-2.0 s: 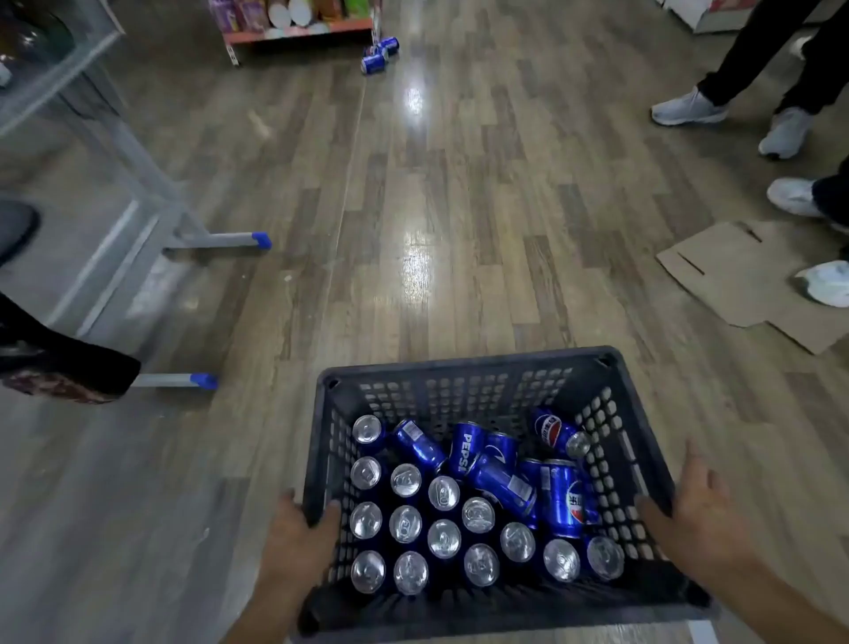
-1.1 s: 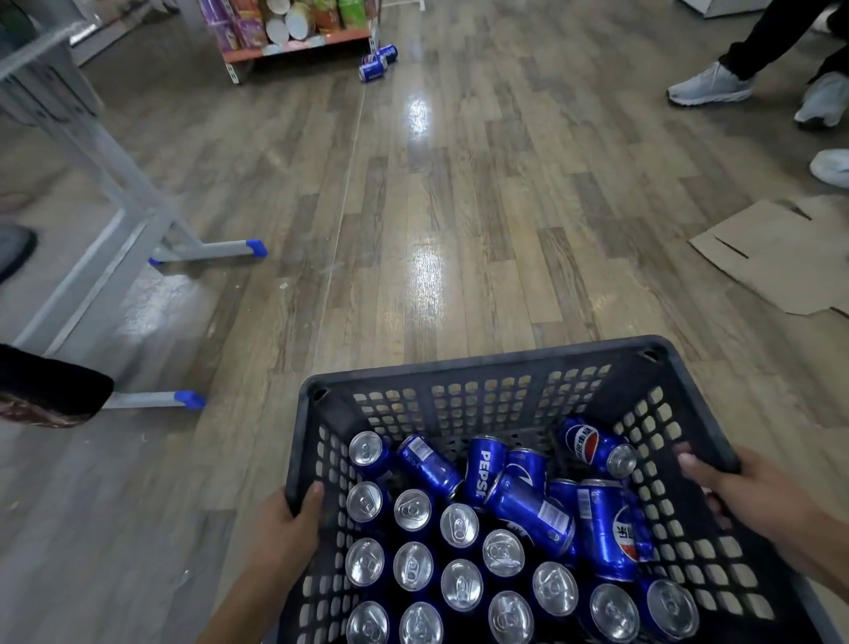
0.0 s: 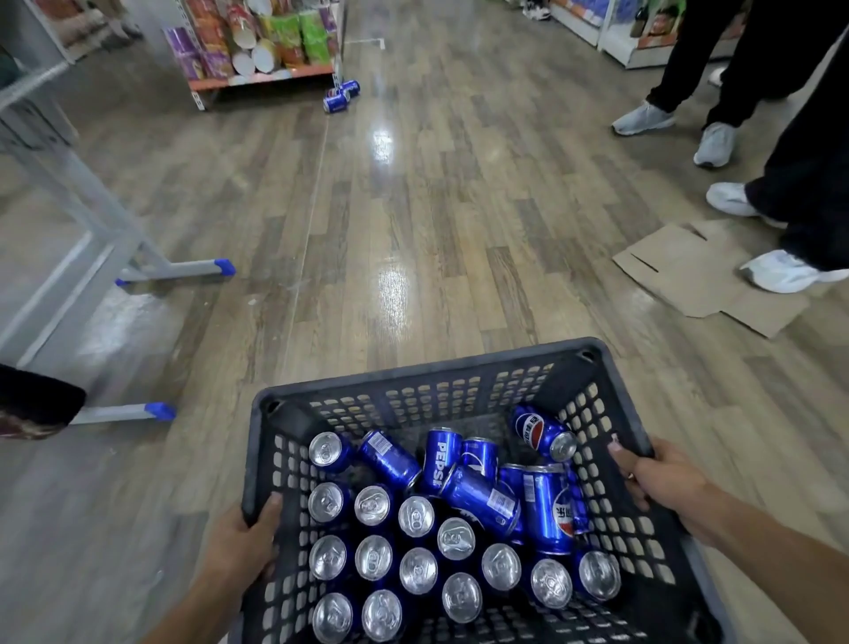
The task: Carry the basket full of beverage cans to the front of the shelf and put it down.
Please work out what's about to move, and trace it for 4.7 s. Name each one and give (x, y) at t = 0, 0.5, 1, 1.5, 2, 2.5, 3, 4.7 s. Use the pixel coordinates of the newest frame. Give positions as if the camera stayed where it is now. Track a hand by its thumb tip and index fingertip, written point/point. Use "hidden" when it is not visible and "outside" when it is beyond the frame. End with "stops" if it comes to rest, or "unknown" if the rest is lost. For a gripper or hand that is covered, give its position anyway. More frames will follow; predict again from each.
black plastic basket: (458, 518) (474, 510) (408, 305) (362, 127) (335, 41) (314, 32) outside (285, 86)
blue Pepsi can: (417, 520) (412, 527) (342, 341) (317, 157) (305, 77) (292, 63) (277, 22) (278, 106)
blue Pepsi can: (482, 501) (503, 497) (433, 320) (389, 156) (359, 77) (334, 65) (311, 24) (301, 106)
blue Pepsi can: (373, 509) (347, 514) (281, 334) (273, 153) (270, 77) (266, 62) (257, 23) (265, 106)
blue Pepsi can: (456, 540) (471, 558) (400, 367) (359, 183) (338, 93) (316, 75) (298, 32) (292, 113)
left hand: (280, 500)/(278, 527) (214, 477)/(210, 511) (148, 290)/(138, 312) (169, 114)/(160, 125) (188, 49)/(183, 56) (204, 36)/(202, 42) outside/(208, 1) (234, 85)/(225, 89)
right hand: (612, 452)/(624, 474) (677, 406)/(701, 431) (591, 215)/(608, 237) (522, 69)/(525, 64) outside (403, 11)/(405, 1) outside (332, 70)/(339, 63)

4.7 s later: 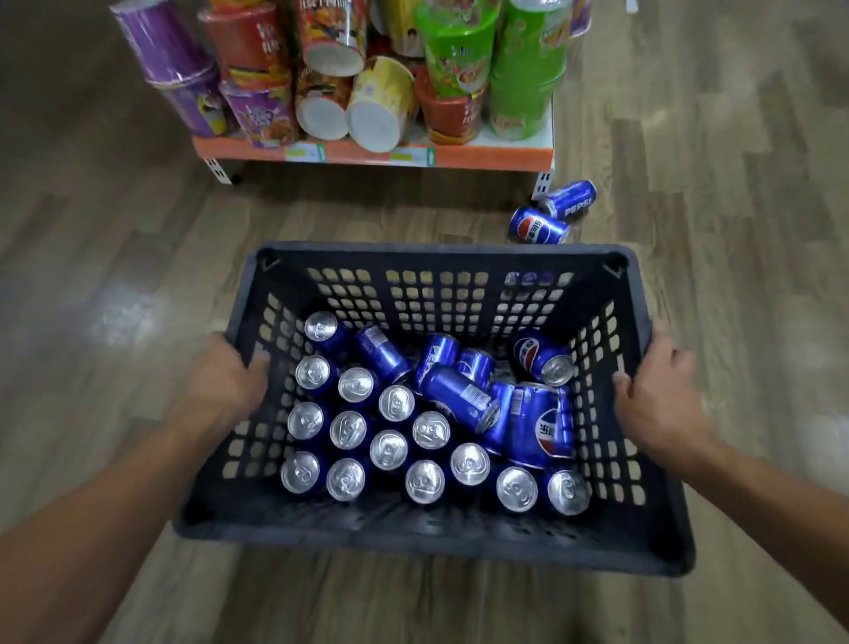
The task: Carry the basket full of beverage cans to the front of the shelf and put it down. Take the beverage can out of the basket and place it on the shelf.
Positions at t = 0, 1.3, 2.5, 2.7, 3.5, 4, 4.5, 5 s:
black plastic basket: (435, 405) (423, 365) stops
blue Pepsi can: (397, 406) (398, 407) (398, 407) (398, 407) (406, 406) (406, 402) (396, 343) (382, 325)
blue Pepsi can: (460, 397) (455, 395) (455, 395) (455, 395) (445, 391) (450, 390) (457, 345) (457, 321)
left hand: (267, 353)/(238, 357) (368, 606)/(377, 559) (386, 417)/(406, 367) (385, 427)/(409, 368) (399, 409)/(410, 374) (400, 413)/(402, 369) (409, 344)/(391, 318) (404, 326)/(389, 302)
right hand: (620, 375)/(647, 336) (763, 534)/(701, 494) (450, 422)/(460, 359) (450, 421)/(456, 357) (445, 414)/(456, 362) (444, 413)/(462, 360) (437, 370)/(460, 341) (428, 351)/(461, 317)

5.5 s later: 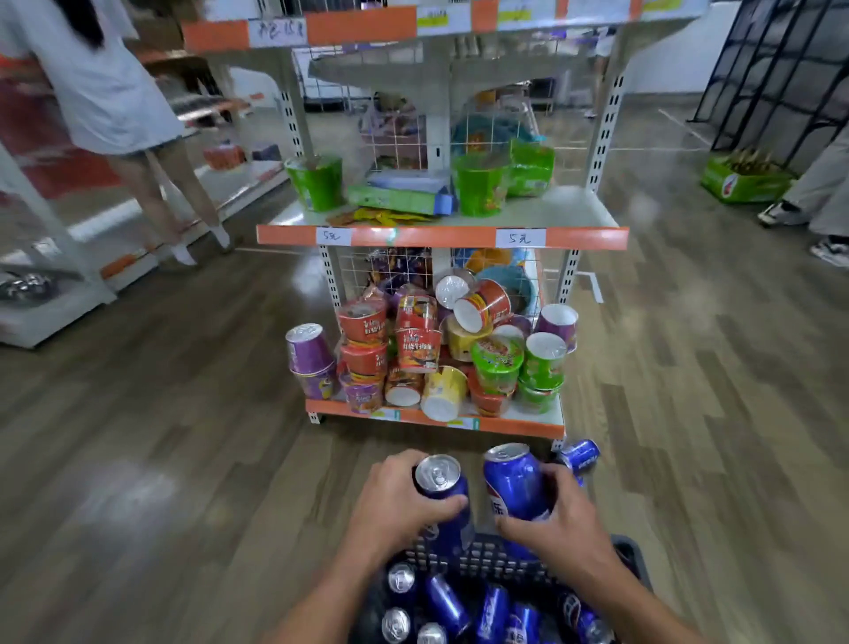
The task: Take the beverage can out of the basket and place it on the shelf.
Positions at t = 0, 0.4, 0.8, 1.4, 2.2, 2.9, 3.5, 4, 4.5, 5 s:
blue Pepsi can: (443, 505) (374, 247) outside outside outside outside outside outside outside outside
blue Pepsi can: (517, 497) (487, 254) outside outside outside outside outside outside outside outside
left hand: (465, 503)/(441, 478) (405, 241)/(379, 232) outside outside outside outside outside outside outside (280, 11)/outside
right hand: (493, 529)/(526, 484) (451, 289)/(502, 253) outside outside outside outside outside (300, 8)/outside outside outside

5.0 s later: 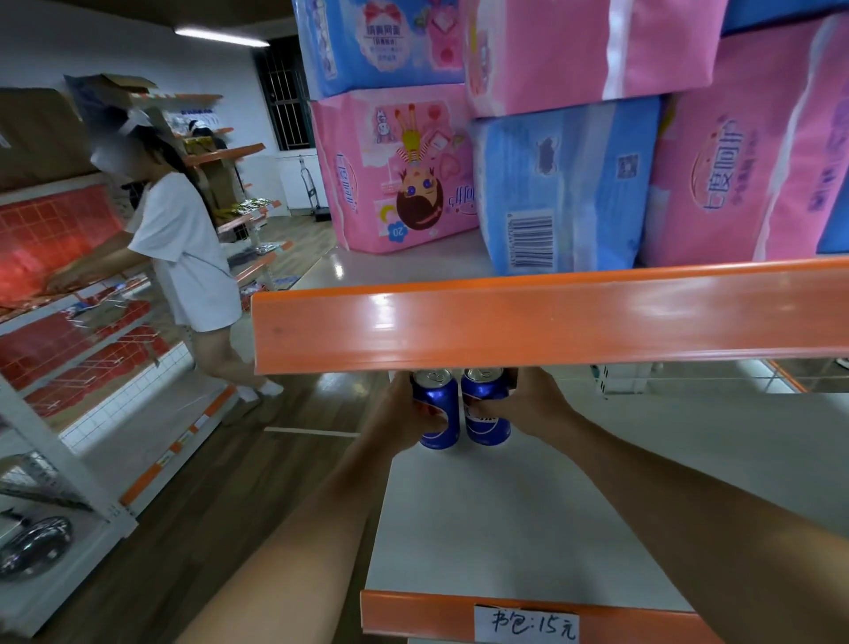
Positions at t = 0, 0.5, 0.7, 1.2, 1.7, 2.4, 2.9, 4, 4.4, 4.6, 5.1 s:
left hand: (442, 426)/(422, 384) (460, 415)/(436, 375) (459, 423)/(435, 377) (455, 429)/(435, 386) (444, 421)/(422, 394) (535, 562)/(511, 507) outside unknown
right hand: (466, 414)/(481, 376) (478, 405)/(486, 371) (478, 402)/(486, 375) (476, 406)/(491, 372) (501, 419)/(526, 386) (610, 612)/(622, 562) outside unknown

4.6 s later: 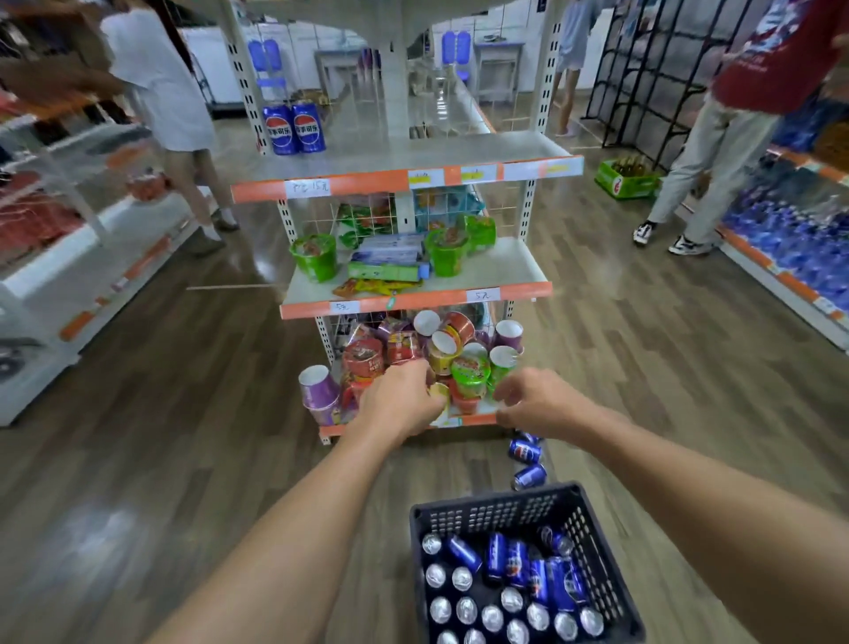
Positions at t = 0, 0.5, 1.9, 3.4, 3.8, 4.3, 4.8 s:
blue Pepsi can: (462, 582) (462, 582) hidden (470, 585) (475, 591) stops
blue Pepsi can: (512, 603) (512, 603) (512, 603) (501, 588) (503, 585) (510, 568) (509, 578)
left hand: (441, 394)/(432, 389) (476, 500)/(467, 485) (464, 590)/(472, 568) (466, 593)/(473, 555) (471, 595)/(476, 556) (472, 601)/(475, 564) (478, 585)/(475, 556)
right hand: (495, 412)/(492, 402) (513, 523)/(511, 513) (509, 610)/(497, 583) (496, 599)/(503, 568) (502, 582)/(510, 554) (515, 547)/(504, 546) (496, 572)/(492, 562)

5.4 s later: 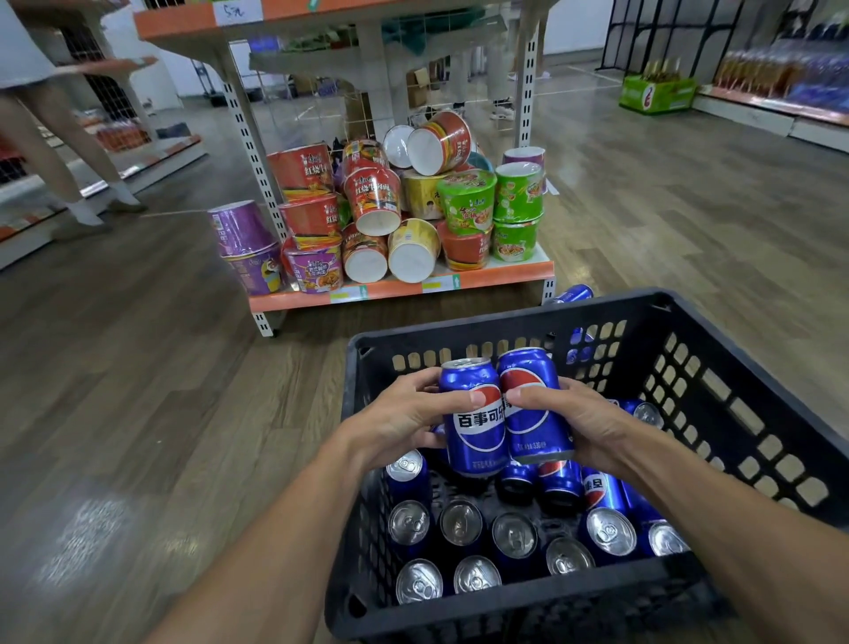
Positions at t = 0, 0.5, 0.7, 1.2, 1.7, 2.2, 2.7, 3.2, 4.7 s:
blue Pepsi can: (474, 417) (448, 417) (428, 352) outside hidden hidden hidden outside outside
blue Pepsi can: (535, 405) (513, 417) (509, 340) outside hidden hidden hidden outside outside
left hand: (484, 406)/(475, 380) (469, 422)/(452, 378) (449, 360)/(426, 324) outside unknown
right hand: (505, 406)/(503, 394) (492, 445)/(493, 389) (480, 373)/(485, 319) outside unknown

